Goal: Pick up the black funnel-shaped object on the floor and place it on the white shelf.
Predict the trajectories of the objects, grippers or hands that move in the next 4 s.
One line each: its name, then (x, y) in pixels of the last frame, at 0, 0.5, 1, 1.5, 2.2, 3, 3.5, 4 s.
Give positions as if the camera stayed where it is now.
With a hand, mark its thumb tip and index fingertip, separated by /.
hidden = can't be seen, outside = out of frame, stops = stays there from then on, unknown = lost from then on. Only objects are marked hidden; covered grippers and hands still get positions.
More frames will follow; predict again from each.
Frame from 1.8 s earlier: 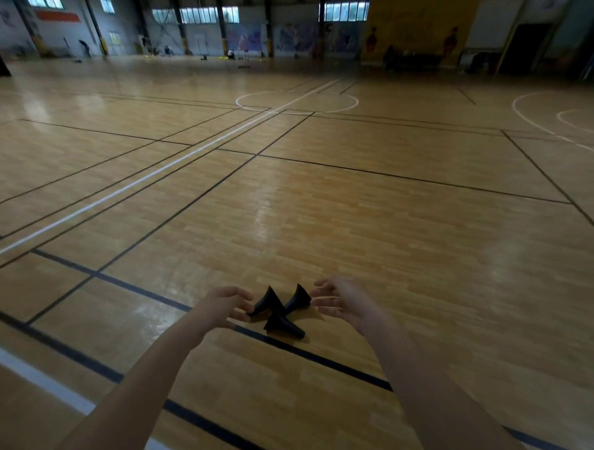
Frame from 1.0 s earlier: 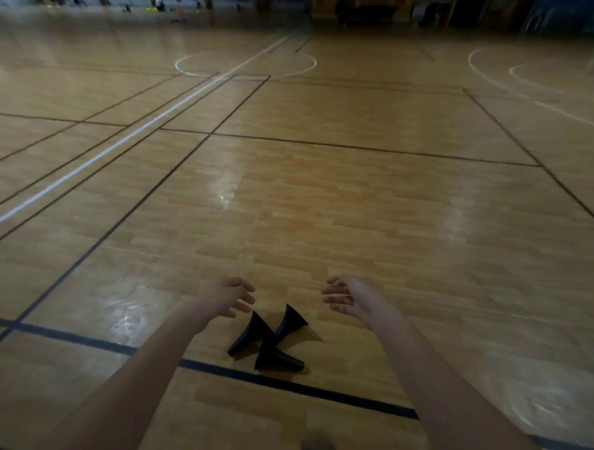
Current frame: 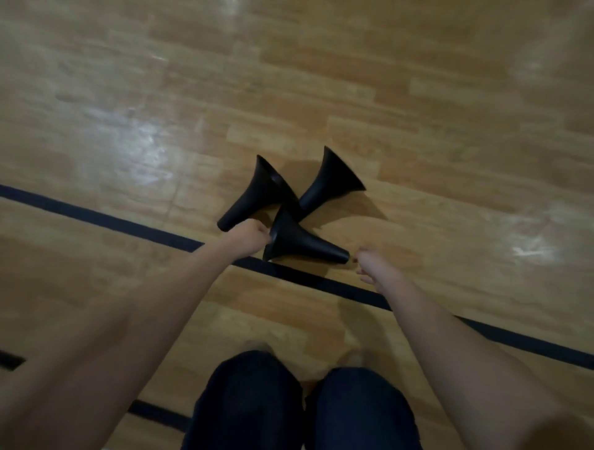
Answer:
black plastic funnel-shaped cone: (299, 242) (296, 236) (257, 143) hidden hidden hidden hidden hidden
left hand: (268, 235)/(268, 241) (274, 228)/(272, 222) outside/(134, 29) unknown
right hand: (355, 256)/(360, 250) (347, 250)/(350, 248) (455, 149)/(443, 159) unknown

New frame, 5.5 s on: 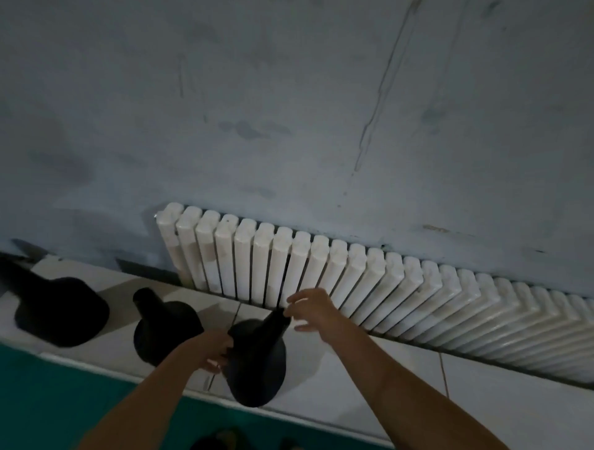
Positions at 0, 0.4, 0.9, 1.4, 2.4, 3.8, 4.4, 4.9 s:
black plastic funnel-shaped cone: (257, 348) (244, 350) (244, 350) hidden hidden hidden hidden hidden
left hand: (229, 347)/(232, 351) (254, 294)/(254, 298) (334, 251)/(341, 257) outside unknown
right hand: (281, 315)/(285, 309) (287, 290)/(284, 293) (403, 289)/(381, 285) outside unknown

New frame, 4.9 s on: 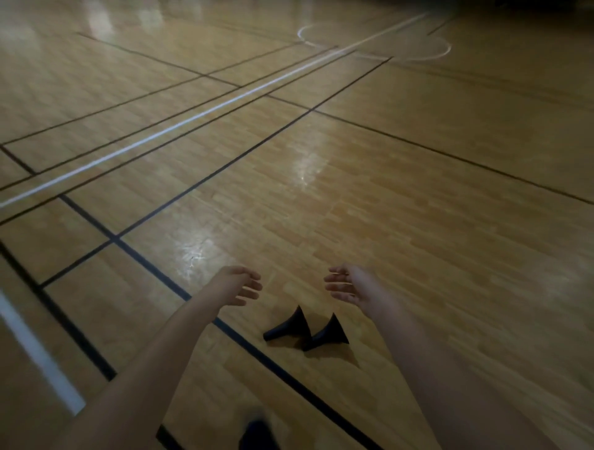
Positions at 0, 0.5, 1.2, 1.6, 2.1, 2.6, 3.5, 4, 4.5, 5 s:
black plastic funnel-shaped cone: (291, 327) (291, 327) (290, 328) (288, 332) (284, 281) (277, 196) (100, 128) outside hidden hidden
left hand: (250, 275)/(261, 280) (249, 249)/(255, 255) (264, 329)/(266, 330) (265, 330)/(265, 332) (253, 276)/(252, 280) (229, 188)/(230, 185) outside unknown
right hand: (341, 271)/(329, 274) (319, 246)/(316, 250) (301, 313)/(307, 309) (300, 320)/(298, 315) (300, 272)/(296, 266) (299, 184)/(293, 175) (164, 109)/(144, 88) outside unknown

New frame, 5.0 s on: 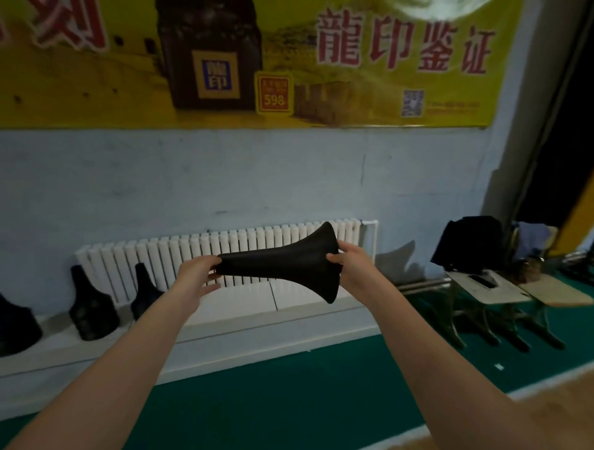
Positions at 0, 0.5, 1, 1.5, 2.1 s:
black plastic funnel-shaped cone: (291, 263) (272, 234) (210, 209) (153, 223) (131, 234)
left hand: (219, 259)/(217, 259) (217, 234)/(215, 236) (165, 212)/(166, 215) (107, 222)/(105, 226) (105, 216)/(103, 217)
right hand: (327, 258)/(321, 241) (297, 223)/(292, 215) (228, 193)/(224, 191) (174, 214)/(171, 211) (152, 237)/(152, 238)

